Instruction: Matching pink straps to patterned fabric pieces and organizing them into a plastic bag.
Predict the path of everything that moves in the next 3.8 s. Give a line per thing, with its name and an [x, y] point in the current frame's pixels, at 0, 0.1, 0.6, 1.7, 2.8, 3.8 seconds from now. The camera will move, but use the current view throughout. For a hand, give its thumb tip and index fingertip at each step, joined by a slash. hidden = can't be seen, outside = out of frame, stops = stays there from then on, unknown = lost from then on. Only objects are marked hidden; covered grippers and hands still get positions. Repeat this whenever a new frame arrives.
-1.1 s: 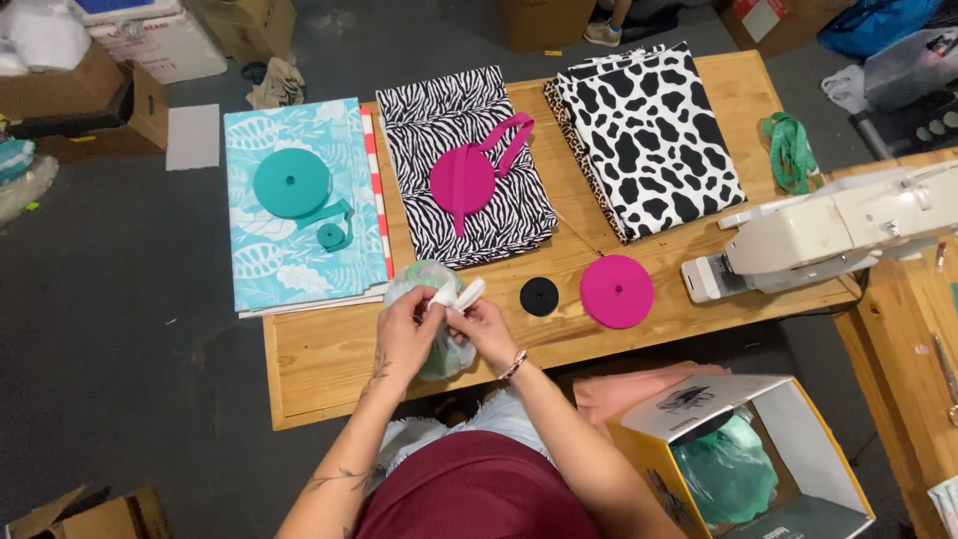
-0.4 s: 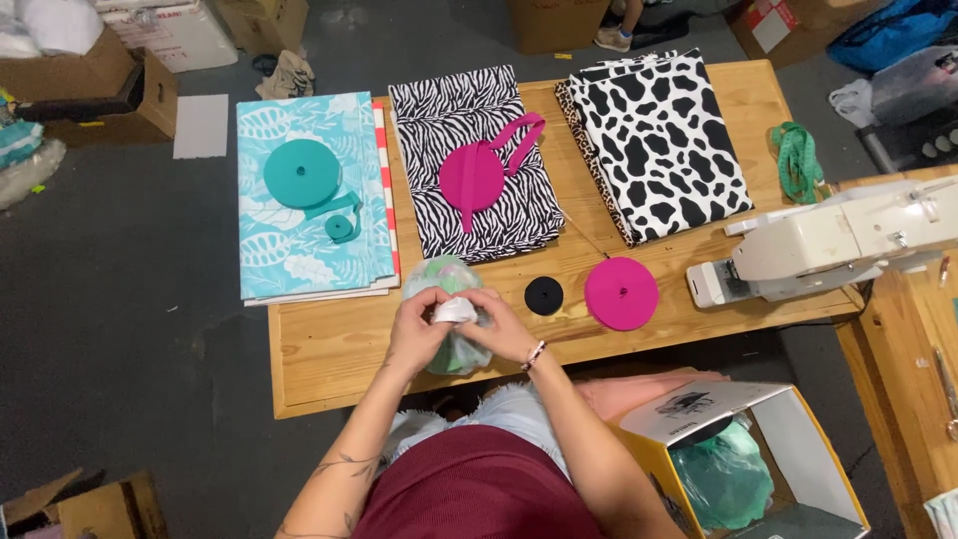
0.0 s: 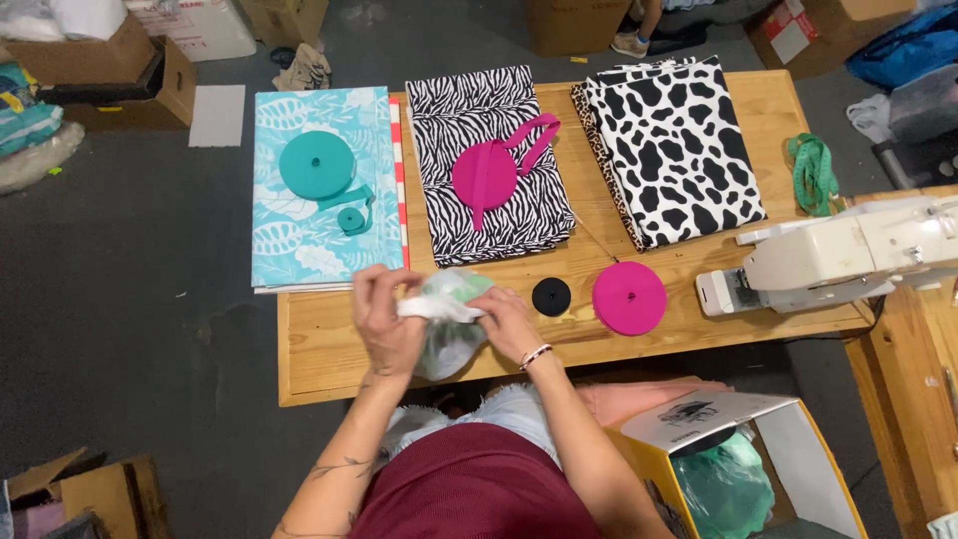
translucent white plastic bag of straps: [449, 323] [444, 325] [467, 309] [462, 308] [459, 311] [444, 315]
pink strap roll: [629, 296] [629, 296] [629, 296] [629, 296] [629, 296] [435, 330]
left hand: [413, 278]/[414, 280] [377, 269]/[364, 271] [458, 300]/[447, 289] [443, 359]/[418, 263] [420, 374]/[402, 265] [420, 403]/[400, 274]
right hand: [482, 318]/[472, 315] [489, 321]/[482, 315] [498, 285]/[492, 283] [583, 244]/[593, 214] [629, 218]/[675, 201] [444, 352]/[402, 290]

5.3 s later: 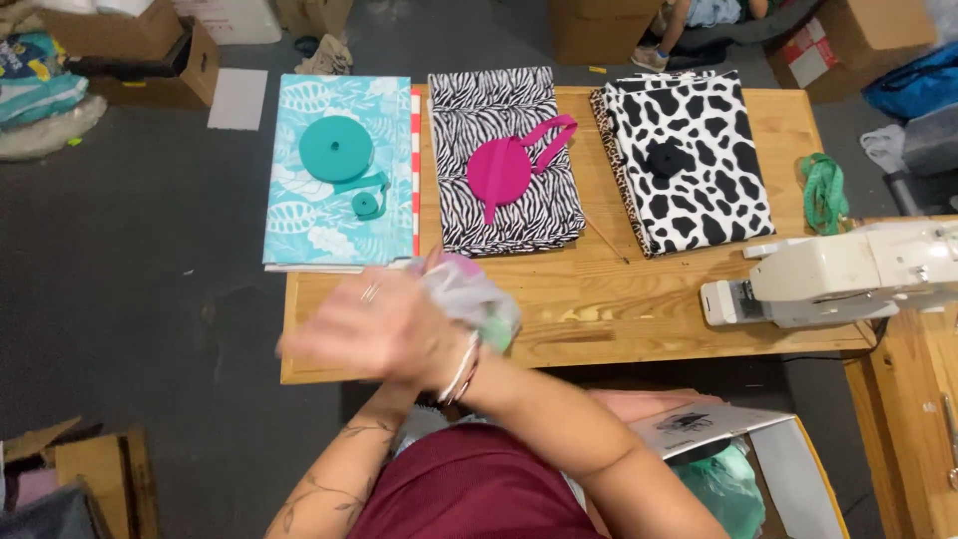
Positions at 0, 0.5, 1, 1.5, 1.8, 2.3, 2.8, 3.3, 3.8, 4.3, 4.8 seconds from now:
translucent white plastic bag of straps: [473, 302] [460, 319] [593, 431] [645, 454] outside outside outside outside outside outside [798, 507]
green plastic bag: [721, 488] [721, 488] [721, 488] [721, 488] [721, 488] [721, 488] [721, 488] [720, 512] outside outside [735, 522]
yellow and white cardboard box: [739, 476] [739, 476] [739, 476] [739, 476] [739, 476] [739, 476] [739, 476] [739, 476] [739, 476] [739, 476] [761, 517]
left hand: [470, 317]/[438, 261] [447, 308]/[468, 299] [627, 385]/[622, 392] [642, 452]/[626, 451] outside outside outside [706, 497]/[728, 504] outside outside [721, 471]/[731, 445]
right hand: [316, 328]/[301, 336] [589, 231]/[614, 233] [726, 374]/[735, 382] [660, 494]/[658, 493] outside outside outside outside outside outside outside

